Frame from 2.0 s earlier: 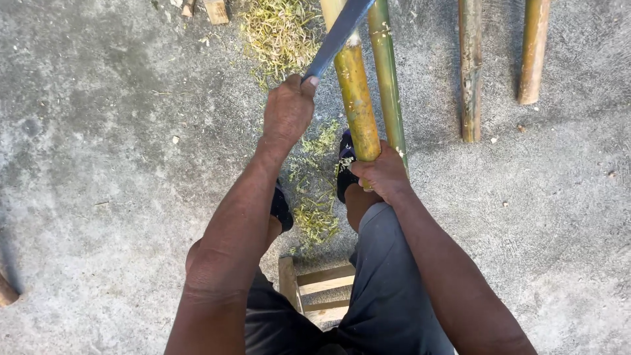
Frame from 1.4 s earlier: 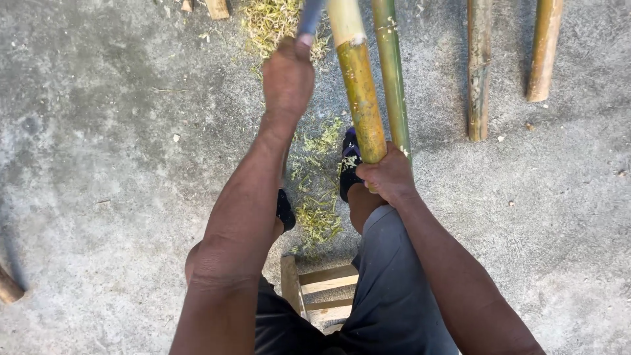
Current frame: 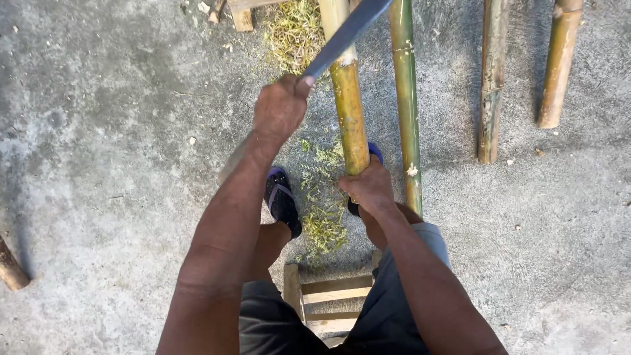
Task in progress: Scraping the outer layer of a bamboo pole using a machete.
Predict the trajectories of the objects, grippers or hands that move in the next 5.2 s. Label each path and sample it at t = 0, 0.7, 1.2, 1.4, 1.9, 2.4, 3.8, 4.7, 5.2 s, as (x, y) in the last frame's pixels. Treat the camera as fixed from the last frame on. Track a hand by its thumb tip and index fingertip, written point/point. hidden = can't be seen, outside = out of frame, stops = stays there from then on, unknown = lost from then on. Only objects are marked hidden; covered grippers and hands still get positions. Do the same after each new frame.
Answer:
long-handled steel machete: (325, 56) (333, 56) (308, 40) (333, 58) (307, 43) (289, 33) (282, 14) (293, 20) (333, 56)
left hand: (306, 79)/(303, 91) (294, 66)/(292, 80) (303, 59)/(301, 74) (293, 60)/(298, 76) (302, 63)/(300, 78) (280, 51)/(287, 65) (288, 37)/(296, 55) (292, 46)/(299, 61) (300, 72)/(297, 77)
right hand: (342, 182)/(356, 166) (345, 184)/(355, 167) (344, 183)/(350, 171) (341, 184)/(348, 171) (344, 184)/(354, 172) (341, 184)/(348, 170) stops

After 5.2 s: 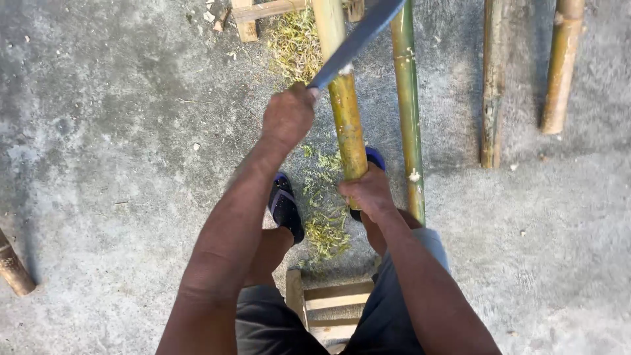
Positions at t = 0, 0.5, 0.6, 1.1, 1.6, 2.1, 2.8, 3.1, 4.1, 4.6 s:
long-handled steel machete: (332, 65) (310, 41) (274, 24) (335, 64) (326, 70) (320, 60) (318, 60) (292, 40) (295, 40) (330, 62)
left hand: (300, 81)/(298, 85) (299, 58)/(294, 76) (285, 46)/(291, 63) (301, 72)/(297, 82) (310, 95)/(305, 107) (308, 80)/(302, 91) (300, 78)/(296, 90) (288, 62)/(289, 75) (291, 63)/(293, 75) (314, 87)/(304, 98)
right hand: (342, 190)/(347, 174) (343, 188)/(347, 176) (340, 187)/(347, 174) (339, 187)/(345, 173) (345, 184)/(361, 175) (343, 188)/(358, 156) (344, 185)/(358, 162) (345, 185)/(363, 160) stops

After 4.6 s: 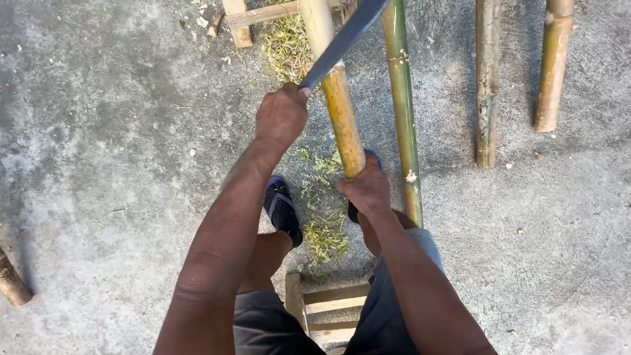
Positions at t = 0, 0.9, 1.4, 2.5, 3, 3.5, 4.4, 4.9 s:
long-handled steel machete: (322, 65) (283, 43) (316, 69) (310, 53) (276, 36) (317, 69) (276, 33) (322, 64)
left hand: (308, 90)/(298, 101) (280, 65)/(279, 77) (298, 93)/(290, 103) (301, 76)/(300, 92) (276, 64)/(285, 71) (300, 92)/(298, 109) (274, 57)/(283, 71) (301, 84)/(292, 97)
right hand: (342, 184)/(361, 161) (342, 184)/(358, 162) (340, 183)/(359, 163) (339, 192)/(343, 173) (338, 191)/(344, 170) stops

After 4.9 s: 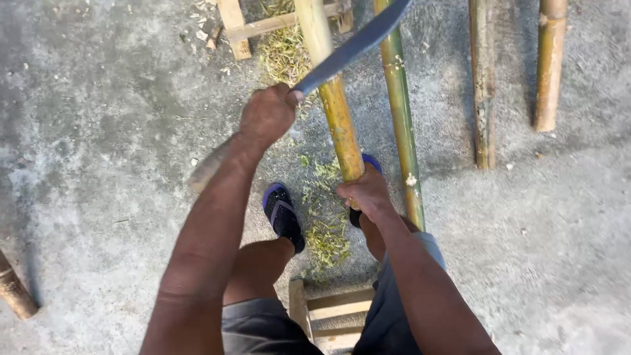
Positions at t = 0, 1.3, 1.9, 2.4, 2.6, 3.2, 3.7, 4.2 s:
long-handled steel machete: (320, 74) (279, 44) (311, 60) (281, 45) (311, 64) (322, 78) (293, 53) (287, 51)
left hand: (300, 92)/(292, 105) (277, 64)/(280, 81) (301, 79)/(293, 89) (279, 70)/(284, 77) (300, 82)/(296, 97) (303, 101)/(299, 110) (285, 71)/(283, 89) (277, 75)/(284, 85)

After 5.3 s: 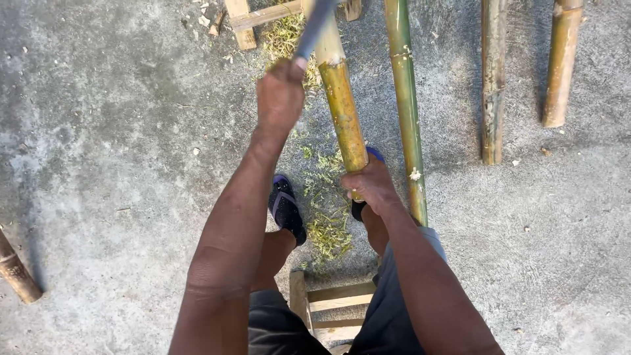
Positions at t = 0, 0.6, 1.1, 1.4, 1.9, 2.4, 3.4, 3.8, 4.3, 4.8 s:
long-handled steel machete: (308, 40) (310, 45) (317, 53) (319, 58) (306, 45) (310, 46) (299, 43) (316, 58) (305, 48) (288, 36)
left hand: (300, 58)/(301, 78) (295, 69)/(298, 80) (299, 74)/(296, 86) (300, 78)/(295, 88) (293, 64)/(291, 81) (300, 70)/(298, 85) (292, 64)/(287, 79) (300, 82)/(290, 94) (298, 71)/(293, 88) (283, 58)/(285, 70)

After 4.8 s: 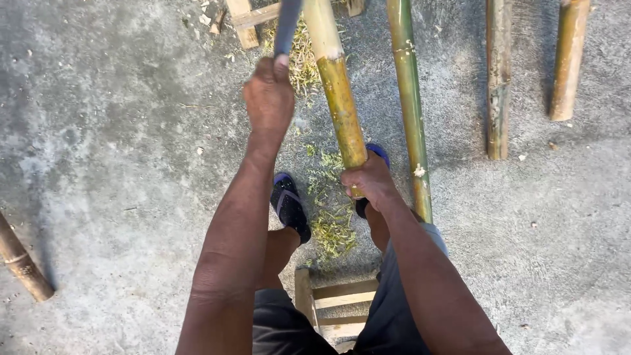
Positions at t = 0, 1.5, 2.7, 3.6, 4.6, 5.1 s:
long-handled steel machete: (285, 35) (317, 51) (287, 36) (321, 63) (294, 21) (314, 42)
partly scraped yellow bamboo pole: (339, 92) (339, 88) (339, 87) (344, 83) (341, 71) (336, 69)
left hand: (280, 57)/(282, 69) (297, 77)/(296, 91) (286, 60)/(290, 73) (304, 88)/(300, 98) (272, 48)/(283, 61) (299, 73)/(293, 88)
right hand: (342, 180)/(347, 161) (342, 178)/(348, 162) (346, 173)/(357, 151) (347, 171)/(358, 151) (344, 172)/(351, 150) (344, 173)/(350, 150)

